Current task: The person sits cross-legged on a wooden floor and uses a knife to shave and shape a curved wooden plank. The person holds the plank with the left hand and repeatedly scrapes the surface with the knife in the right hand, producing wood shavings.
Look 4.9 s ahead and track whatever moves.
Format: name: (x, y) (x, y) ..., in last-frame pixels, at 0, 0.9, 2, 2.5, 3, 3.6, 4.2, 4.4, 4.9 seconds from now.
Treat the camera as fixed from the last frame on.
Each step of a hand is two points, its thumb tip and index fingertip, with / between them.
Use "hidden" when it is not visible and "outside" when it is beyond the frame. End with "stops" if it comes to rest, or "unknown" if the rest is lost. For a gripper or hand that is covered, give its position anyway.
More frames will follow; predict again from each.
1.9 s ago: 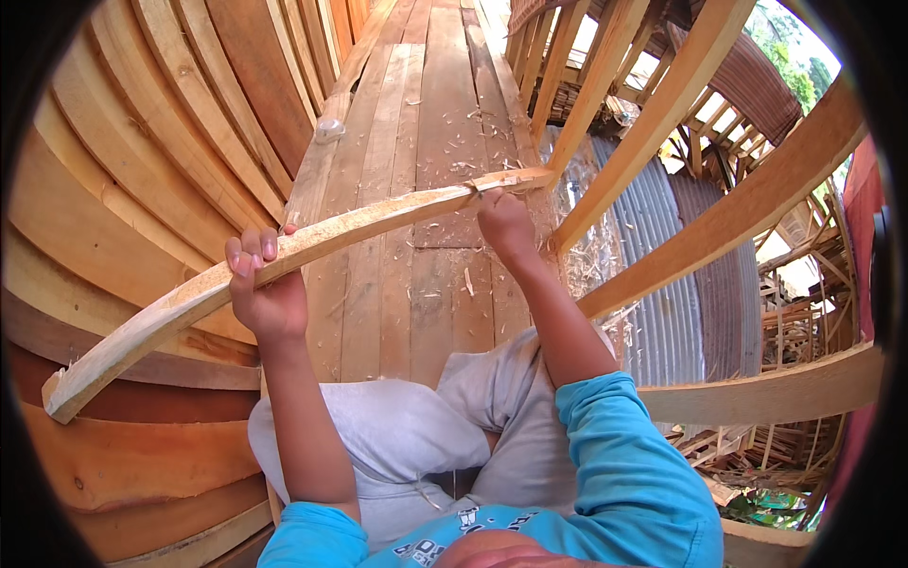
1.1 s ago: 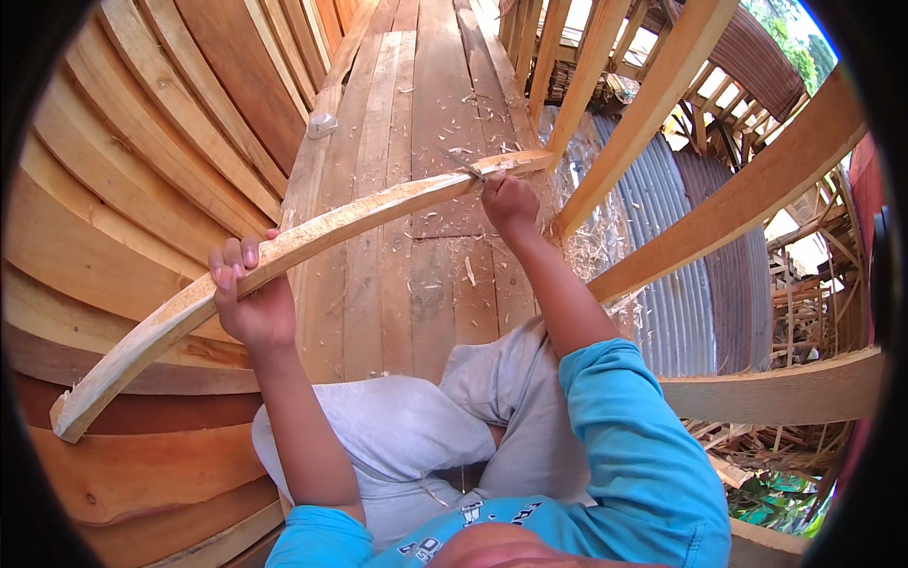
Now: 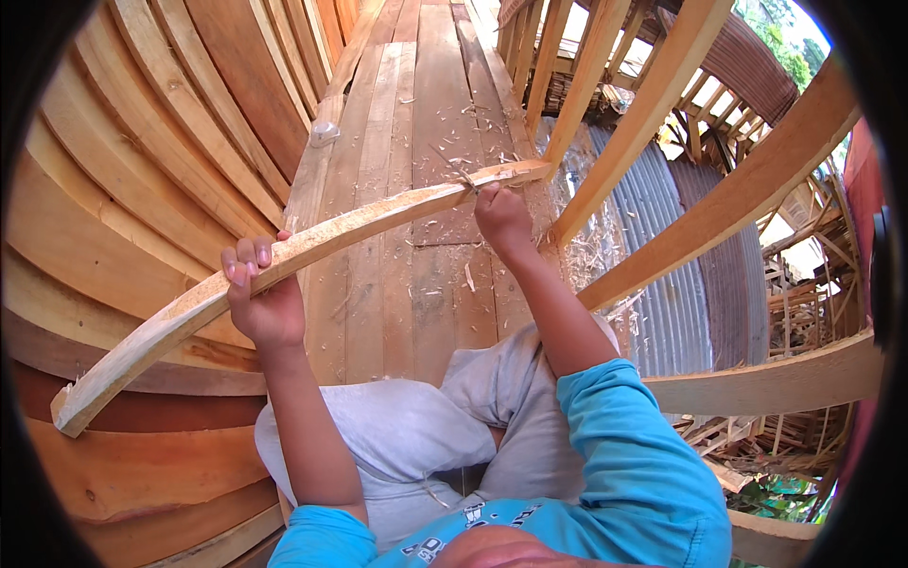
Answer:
long curved wooden plank: (324, 237) (331, 238) (274, 271) (308, 253) (302, 256) (300, 261) (316, 272) stops
knife: (468, 183) (454, 189) (435, 190) (480, 179) (460, 186) (483, 179) (471, 174) (474, 170) (462, 176)
left hand: (238, 266)/(236, 277) (238, 273)/(239, 280) (249, 263)/(244, 269) (247, 260)/(241, 269) (241, 261)/(242, 272) (293, 261)/(265, 238) (573, 373)/(623, 343) (597, 409)/(635, 393) (614, 479)/(651, 465)
right hand: (493, 184)/(493, 209) (482, 187)/(485, 210) (462, 194)/(467, 217) (504, 185)/(505, 202) (482, 187)/(484, 211) (501, 185)/(502, 199) (493, 182)/(494, 193) (496, 178)/(497, 184) (479, 182)/(482, 184)

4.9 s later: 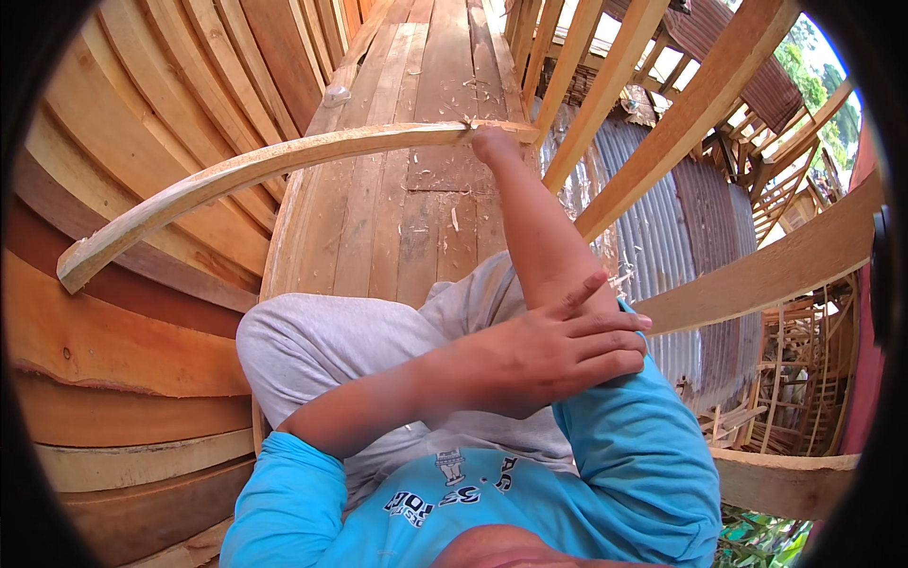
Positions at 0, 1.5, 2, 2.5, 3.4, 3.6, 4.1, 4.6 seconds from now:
long curved wooden plank: (301, 152) (347, 104) stops
knife: (468, 126) (489, 131) (493, 127) (496, 128) (509, 128) (423, 132) (434, 130) (457, 133)
left hand: (590, 379)/(631, 362) (294, 137)/(286, 148) (292, 134)/(286, 148) (294, 134)/(286, 146) (295, 131)/(288, 142) (286, 139)/(280, 151) stops
right hand: (482, 131)/(486, 136) (504, 131)/(503, 152) (506, 132)/(505, 154) (507, 133)/(504, 156) (520, 125)/(517, 146) (455, 131)/(458, 160) (458, 132)/(462, 162) (471, 132)/(470, 159)

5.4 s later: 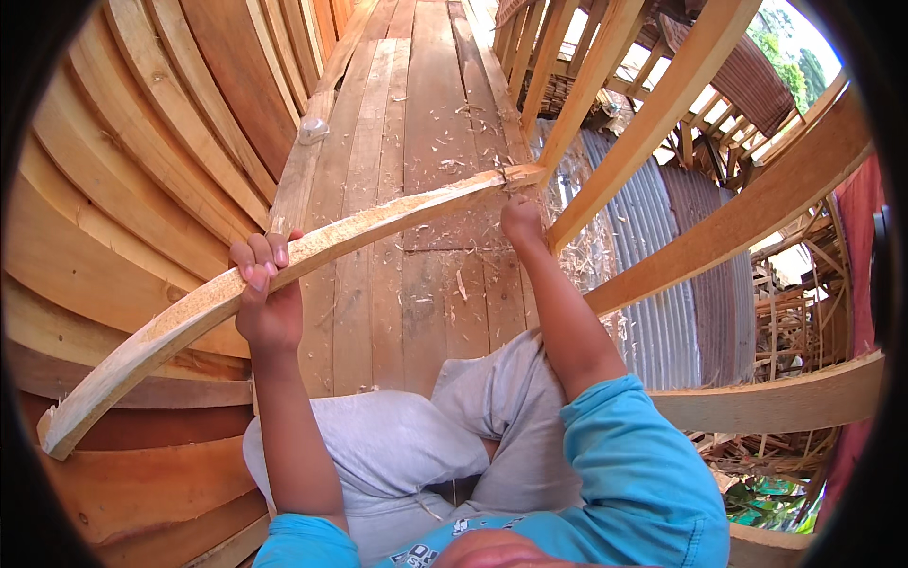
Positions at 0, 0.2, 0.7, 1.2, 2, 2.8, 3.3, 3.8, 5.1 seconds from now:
long curved wooden plank: (321, 244) (309, 253) (306, 254) (309, 253) (323, 246) (338, 239) (338, 238) (329, 242) (290, 261)
knife: (505, 180) (438, 191) (499, 189) (493, 177) (499, 176) (499, 169) (550, 158) (473, 173) (473, 189)
left hand: (263, 271)/(252, 276) (248, 283)/(238, 287) (255, 275)/(247, 281) (251, 278)/(247, 286) (245, 283)/(238, 288) (244, 284)/(237, 288) (247, 279)/(239, 283) (249, 277)/(243, 281) (270, 274)/(256, 276)
right hand: (522, 190)/(515, 212) (468, 186)/(469, 213) (507, 188)/(506, 216) (512, 185)/(522, 203) (494, 180)/(494, 191) (504, 178)/(509, 206) (552, 165)/(533, 183) (476, 190)/(477, 188) (486, 197)/(487, 218)

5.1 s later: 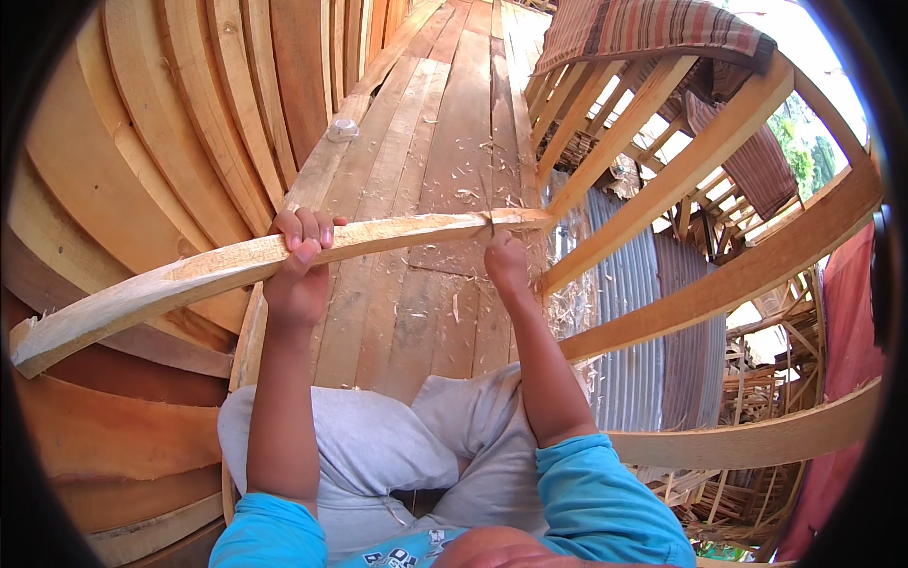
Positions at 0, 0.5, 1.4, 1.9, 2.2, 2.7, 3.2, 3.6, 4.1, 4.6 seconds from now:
long curved wooden plank: (333, 241) (342, 240) (329, 245) (339, 243) (348, 239) (353, 237) (353, 239) (355, 239) (373, 235) (351, 239)
knife: (491, 222) (461, 222) (453, 218) (465, 221) (501, 222) (522, 222) (485, 220) (472, 219) (443, 221) (482, 216)
left hand: (313, 247)/(293, 246) (301, 247)/(284, 246) (301, 242)/(282, 244) (290, 244)/(279, 247) (301, 239)/(290, 244) (314, 234)/(299, 240) (301, 228)/(294, 240) (294, 230)/(288, 240) (288, 231)/(284, 244) (297, 231)/(292, 239)
right hand: (502, 232)/(497, 251) (487, 229)/(478, 250) (477, 229)/(467, 254) (487, 230)/(478, 249) (519, 232)/(505, 251) (537, 244)/(528, 259) (505, 222)/(492, 240) (491, 222)/(480, 244) (476, 228)/(467, 253) (505, 231)/(496, 246)

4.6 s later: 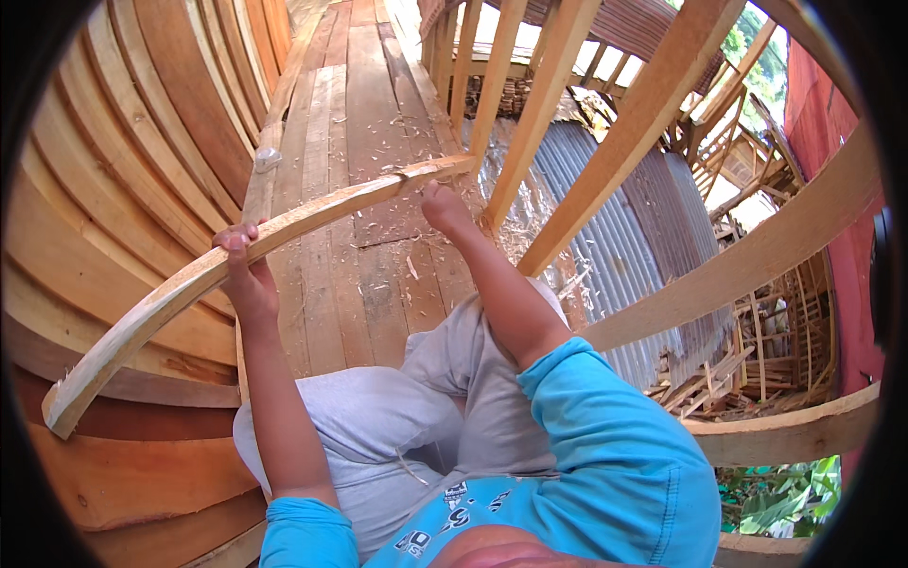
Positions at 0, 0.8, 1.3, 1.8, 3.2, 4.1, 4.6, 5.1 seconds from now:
long curved wooden plank: (281, 229) (268, 233) (266, 235) (260, 239) (265, 234) (263, 239) (262, 237) (270, 231)
knife: (407, 177) (436, 170) (391, 189) (398, 192) (421, 175) (399, 181) (407, 177) (437, 169)
left hand: (236, 238)/(237, 248) (240, 235)/(240, 248) (229, 242)/(230, 257) (240, 238)/(233, 245) (241, 239)/(234, 250) (251, 236)/(242, 245) (260, 231)/(248, 233) (266, 229)/(255, 231)
right hand: (431, 181)/(432, 199) (452, 177)/(451, 198) (409, 184)/(411, 208) (421, 188)/(421, 208) (446, 176)/(448, 196) (421, 181)/(423, 202) (430, 184)/(431, 201) (454, 176)/(453, 193)

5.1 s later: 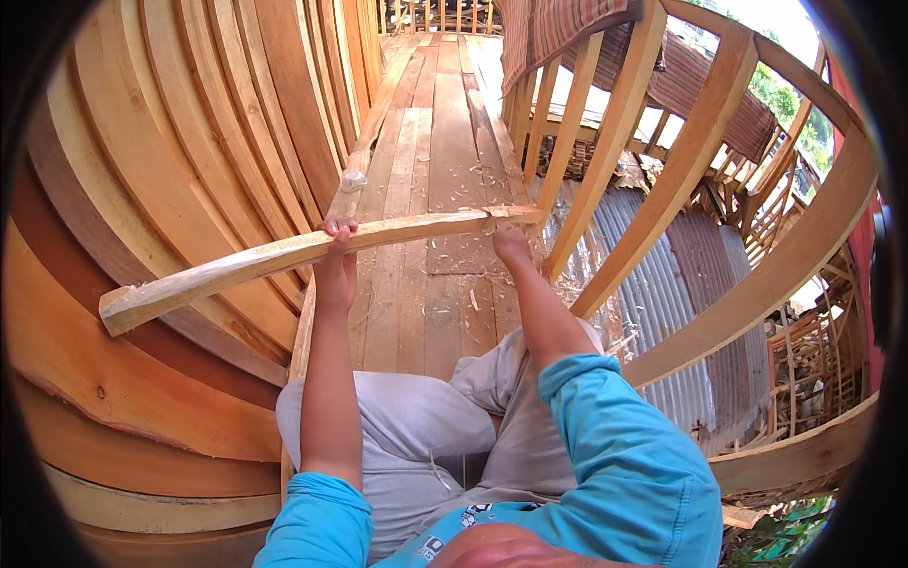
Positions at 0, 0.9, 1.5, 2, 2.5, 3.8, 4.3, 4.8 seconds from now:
long curved wooden plank: (348, 237) (344, 237) (323, 245) (325, 245) (345, 237) stops
knife: (490, 216) (487, 217) (465, 221) (474, 225) (481, 220) (486, 219) (494, 220) (468, 223)
left hand: (345, 234)/(334, 235) (340, 234)/(327, 235) (338, 234)/(327, 238) (339, 235)/(327, 240) (326, 235)/(318, 245) (325, 232)/(321, 243) (327, 231)/(323, 242) (316, 239)/(312, 249)
right hand: (504, 223)/(501, 239) (505, 224)/(502, 243) (478, 220)/(475, 243) (486, 227)/(487, 249) (493, 224)/(487, 243) (503, 223)/(503, 240) (505, 227)/(503, 241) (482, 226)/(481, 245)

